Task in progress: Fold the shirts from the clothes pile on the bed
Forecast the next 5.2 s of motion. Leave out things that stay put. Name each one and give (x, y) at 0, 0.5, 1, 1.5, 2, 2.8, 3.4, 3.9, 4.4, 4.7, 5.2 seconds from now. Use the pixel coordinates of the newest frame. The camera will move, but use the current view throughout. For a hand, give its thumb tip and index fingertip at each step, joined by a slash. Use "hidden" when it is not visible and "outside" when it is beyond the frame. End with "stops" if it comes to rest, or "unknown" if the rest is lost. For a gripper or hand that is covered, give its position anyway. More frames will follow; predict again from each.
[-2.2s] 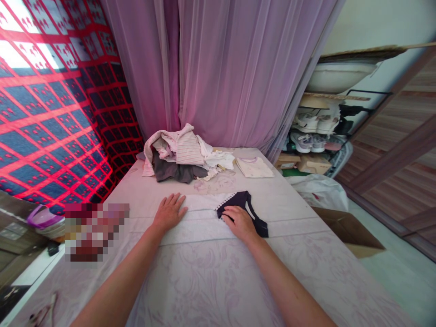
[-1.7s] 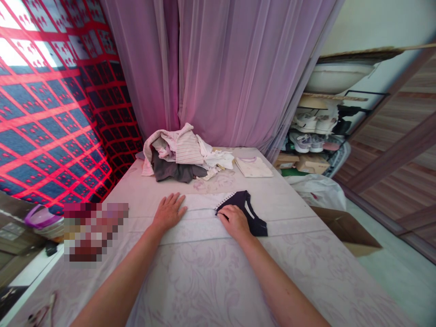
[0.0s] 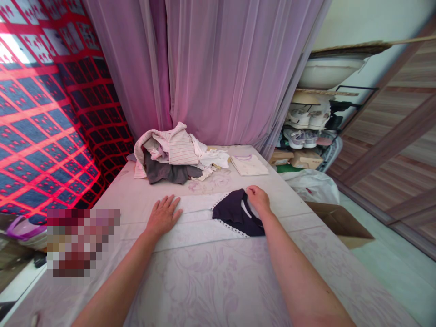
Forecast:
right hand: (248, 189)/(246, 189) (238, 190)/(239, 194) (244, 192)/(244, 199) (236, 217)/(233, 218) (228, 168)/(224, 163) (241, 192)/(238, 189) (243, 191)/(240, 189) (243, 189)/(241, 191) stops

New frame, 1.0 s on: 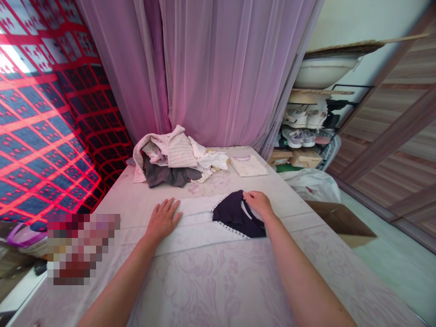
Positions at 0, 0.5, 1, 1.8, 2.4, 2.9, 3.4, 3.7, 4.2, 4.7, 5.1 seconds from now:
right hand: (244, 193)/(244, 200) (237, 219)/(234, 220) (227, 170)/(223, 165) (241, 193)/(238, 190) (243, 193)/(240, 190) (243, 191)/(240, 192) (243, 191)/(241, 193) (244, 191)/(241, 192) (245, 189)/(242, 190) (245, 187)/(240, 184) (227, 201)/(224, 193)

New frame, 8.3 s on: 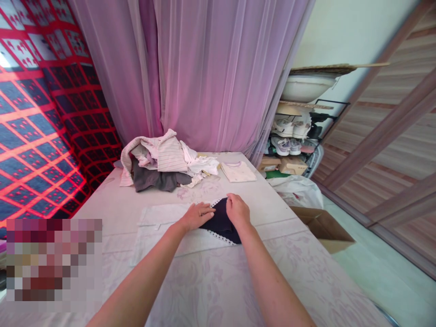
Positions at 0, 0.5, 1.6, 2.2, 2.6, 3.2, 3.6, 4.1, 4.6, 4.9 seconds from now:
left hand: (212, 213)/(214, 209) (162, 221)/(162, 210) (146, 221)/(147, 225) (164, 218)/(166, 212) (171, 221)/(167, 209) (172, 221)/(167, 208) (145, 217)/(148, 216) (150, 213)/(152, 211) (151, 207)/(151, 209) (153, 207)/(153, 205)
right hand: (228, 200)/(225, 195) (212, 211)/(215, 201) (234, 219)/(227, 218) (232, 202)/(228, 200) (213, 209)/(216, 200) (211, 208)/(214, 197) (206, 221)/(206, 210) (218, 211)/(215, 205) (227, 197)/(226, 199) (228, 196)/(226, 195)

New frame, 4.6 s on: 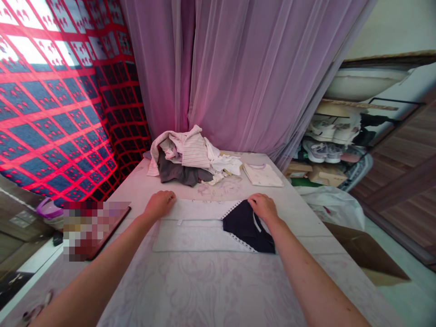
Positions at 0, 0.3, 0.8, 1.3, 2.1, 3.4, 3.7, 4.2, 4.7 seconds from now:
left hand: (173, 199)/(173, 201) (175, 199)/(175, 197) (184, 203)/(187, 197) (174, 228)/(173, 227) (187, 227)/(193, 225) (224, 240)/(229, 232) (221, 234)/(224, 226) (205, 228)/(206, 221) (198, 234)/(197, 217)
right hand: (249, 200)/(248, 202) (250, 200)/(247, 198) (228, 214)/(227, 204) (224, 227)/(219, 226) (246, 215)/(247, 217) (247, 209)/(247, 210) (249, 212)/(248, 207) (232, 226)/(233, 212) (234, 234)/(235, 218)

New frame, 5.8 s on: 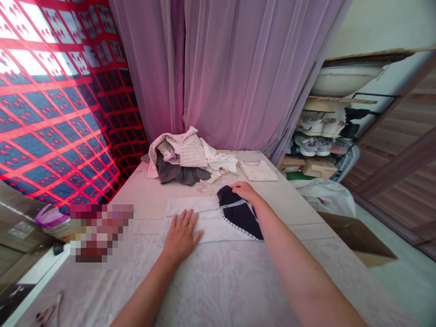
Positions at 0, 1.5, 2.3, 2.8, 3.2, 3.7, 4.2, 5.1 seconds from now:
left hand: (201, 231)/(198, 215) (216, 222)/(222, 216) (213, 213)/(215, 205) (198, 210)/(199, 210) (197, 213)/(200, 212) (187, 218)/(188, 206) (166, 213)/(164, 208) (166, 214)/(164, 209)
right hand: (234, 192)/(230, 192) (254, 217)/(251, 216) (250, 210)/(246, 204) (216, 211)/(214, 202) (215, 216)/(212, 206) (215, 221)/(211, 211) (208, 223)/(207, 209) (266, 218)/(264, 213)

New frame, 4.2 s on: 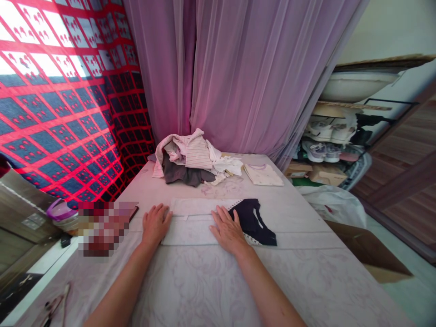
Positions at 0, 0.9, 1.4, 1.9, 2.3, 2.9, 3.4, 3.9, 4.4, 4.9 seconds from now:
left hand: (170, 212)/(169, 207) (171, 213)/(169, 208) (169, 211)/(167, 207) (255, 237)/(251, 219) (267, 247)/(261, 224) (267, 248)/(263, 224) (234, 218)/(227, 203) unknown
right hand: (211, 225)/(211, 210) (271, 223)/(269, 218) (278, 225)/(274, 221) (255, 197)/(257, 198) (253, 196)/(253, 198) (255, 194)/(255, 188) (234, 208)/(236, 198) (237, 206)/(240, 197) (253, 202)/(249, 195) (250, 215)/(253, 204)

